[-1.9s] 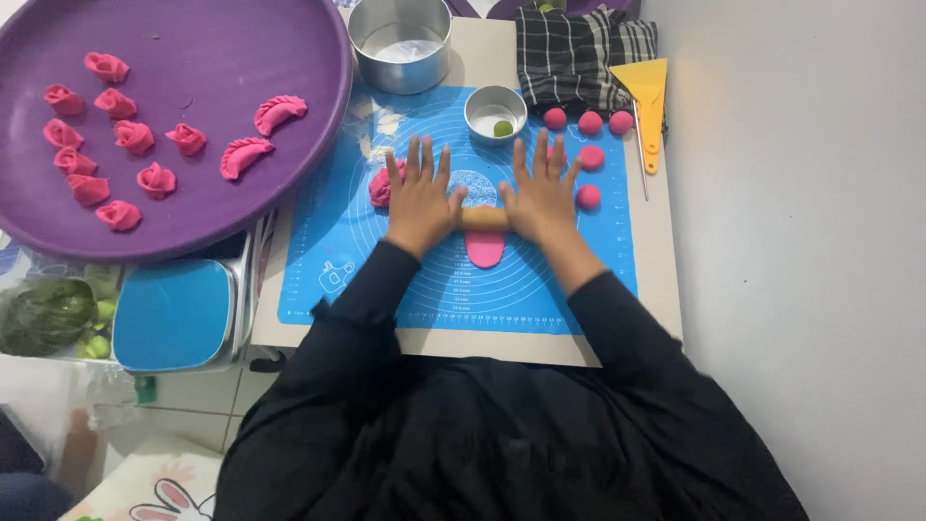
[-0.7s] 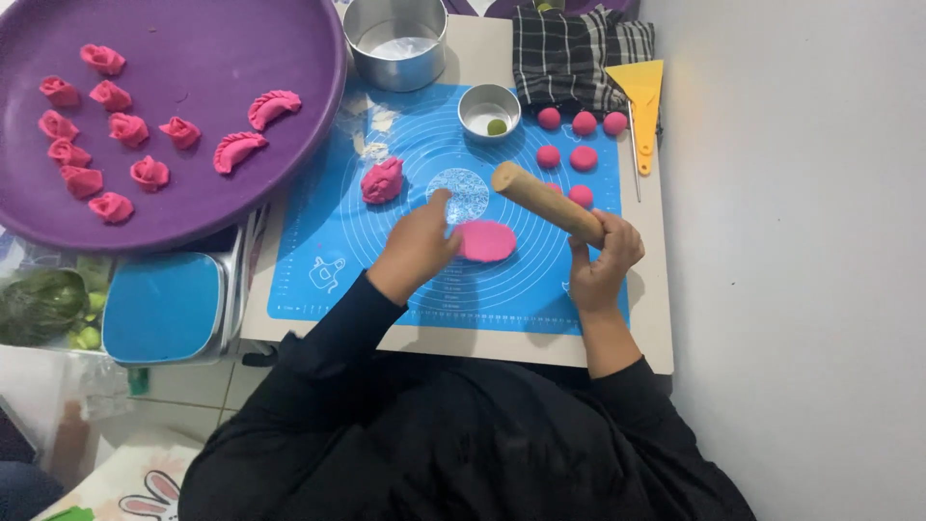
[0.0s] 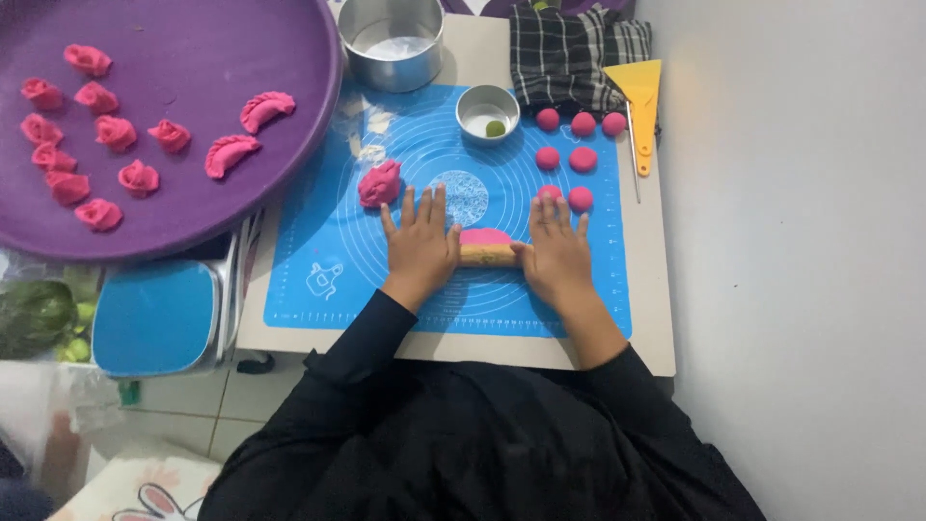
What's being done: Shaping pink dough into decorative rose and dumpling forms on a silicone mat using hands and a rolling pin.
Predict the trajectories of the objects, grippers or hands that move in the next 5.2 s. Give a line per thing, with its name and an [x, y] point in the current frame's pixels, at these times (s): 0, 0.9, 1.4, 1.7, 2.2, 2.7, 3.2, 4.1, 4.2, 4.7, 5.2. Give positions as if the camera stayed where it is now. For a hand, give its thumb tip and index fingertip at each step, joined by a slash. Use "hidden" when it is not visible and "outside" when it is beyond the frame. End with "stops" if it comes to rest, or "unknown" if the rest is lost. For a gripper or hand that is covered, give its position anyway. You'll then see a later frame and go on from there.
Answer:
wooden rolling pin: [488, 255] [480, 220] [483, 235] [487, 249] [487, 263] [482, 247] [478, 210] [481, 236] [482, 242] [487, 267] [480, 226]
flattened pink dough sheet: [486, 240] [479, 242] [482, 250] [486, 249] [486, 263] [483, 240] [479, 210] [479, 232] [483, 237] [487, 267] [484, 226]
left hand: [458, 227]/[442, 188] [458, 166]/[423, 122] [461, 197]/[418, 156] [472, 238]/[422, 186] [486, 298]/[431, 225] [479, 259]/[428, 191] [474, 171]/[428, 117] [477, 242]/[436, 175] [481, 266]/[435, 191] [483, 334]/[443, 247] [472, 218]/[433, 159]
right hand: [514, 240]/[533, 202] [505, 173]/[527, 133] [505, 212]/[527, 167] [512, 234]/[535, 189] [513, 271]/[542, 218] [515, 231]/[529, 191] [502, 162]/[523, 125] [503, 217]/[525, 169] [508, 228]/[528, 180] [514, 286]/[538, 232] [503, 193]/[516, 156]

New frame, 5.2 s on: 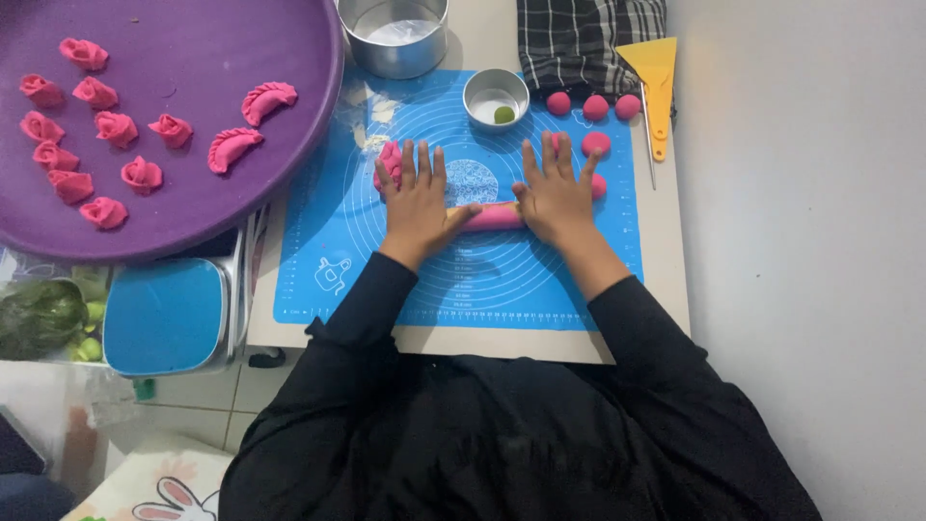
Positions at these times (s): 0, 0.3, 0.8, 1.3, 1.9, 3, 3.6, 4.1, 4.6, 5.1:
wooden rolling pin: [489, 217] [489, 197] [492, 234] [498, 250] [498, 248] [498, 247] [496, 208] [484, 185] [574, 177] [618, 208]
flattened pink dough sheet: [493, 217] [489, 198] [492, 235] [496, 252] [497, 253] [496, 251] [491, 240] stops
pink dough ball: [598, 187] [598, 187] [598, 187] [596, 186] [629, 137] stops
pink dough ball: [562, 182] [562, 182] [562, 182] [562, 182] [562, 182] [625, 185] stops
left hand: [481, 209]/[440, 148] [483, 170]/[442, 116] [491, 280]/[450, 193] [499, 311]/[457, 224] [491, 308]/[456, 225] [498, 294]/[453, 220] [489, 200]/[448, 139] [464, 139]/[463, 124] [476, 180]/[484, 168] [453, 161]/[444, 147]
right hand: [512, 182]/[525, 144] [510, 149]/[528, 110] [525, 227]/[536, 181] [580, 201]/[609, 146] [621, 147]/[633, 111] [598, 188]/[608, 167] [521, 167]/[534, 123] [492, 197]/[488, 159] [580, 200]/[592, 179] [581, 218]/[596, 194]

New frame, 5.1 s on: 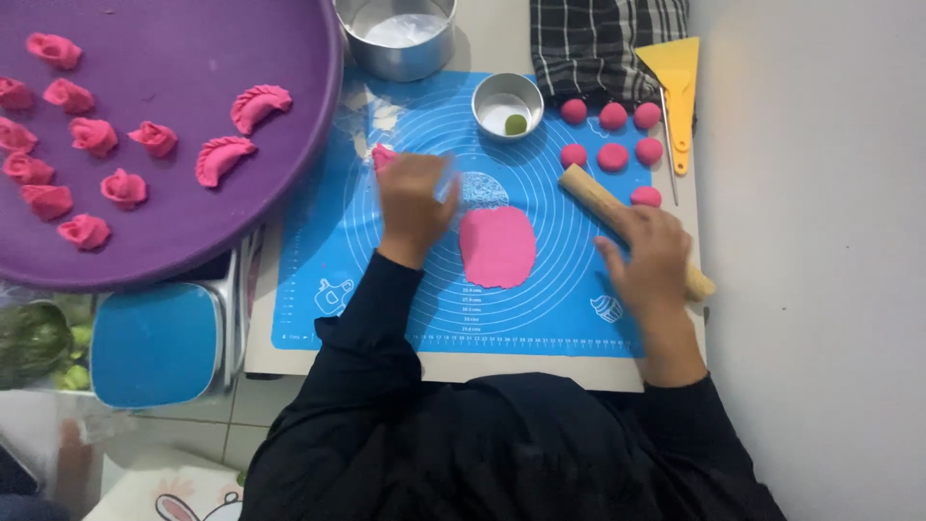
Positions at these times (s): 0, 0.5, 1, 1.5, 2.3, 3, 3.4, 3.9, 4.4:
large pink dough lump: [385, 162] [412, 167] [449, 171] [450, 187] [446, 206] [442, 199] [453, 194] [441, 187] [447, 185]
left hand: [461, 177]/[451, 161] [424, 188]/[406, 156] [449, 189]/[438, 151] [470, 201]/[467, 185] [456, 182]/[467, 188] [464, 182]/[468, 193] [467, 179]/[468, 204] [456, 170]/[453, 190] [458, 168]/[461, 190]
right hand: [595, 238]/[612, 213] [445, 167]/[436, 142] [445, 179]/[443, 151] [454, 178]/[453, 181] [451, 198]/[445, 181] [449, 190]/[443, 175] [461, 189]/[459, 185] [441, 193]/[453, 180] [453, 189]/[457, 185]

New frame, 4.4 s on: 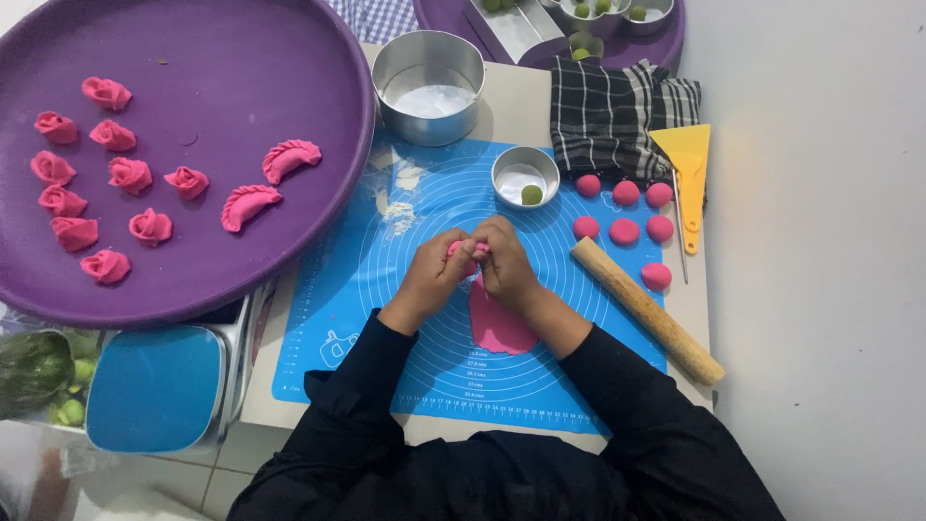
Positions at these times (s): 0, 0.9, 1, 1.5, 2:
large pink dough lump: [464, 253] [457, 247] [446, 246] [413, 224] [404, 231]
small pink dough piece: hidden [480, 240] [495, 221] [478, 227] [481, 237]
left hand: [477, 237]/[477, 257] [480, 247]/[472, 247] [473, 242]/[466, 245] [424, 241]/[414, 207] [481, 248]/[479, 213]
right hand: [469, 255]/[472, 250] [473, 238]/[474, 239] [489, 223]/[490, 221] [471, 232]/[469, 211] [487, 243]/[484, 217]

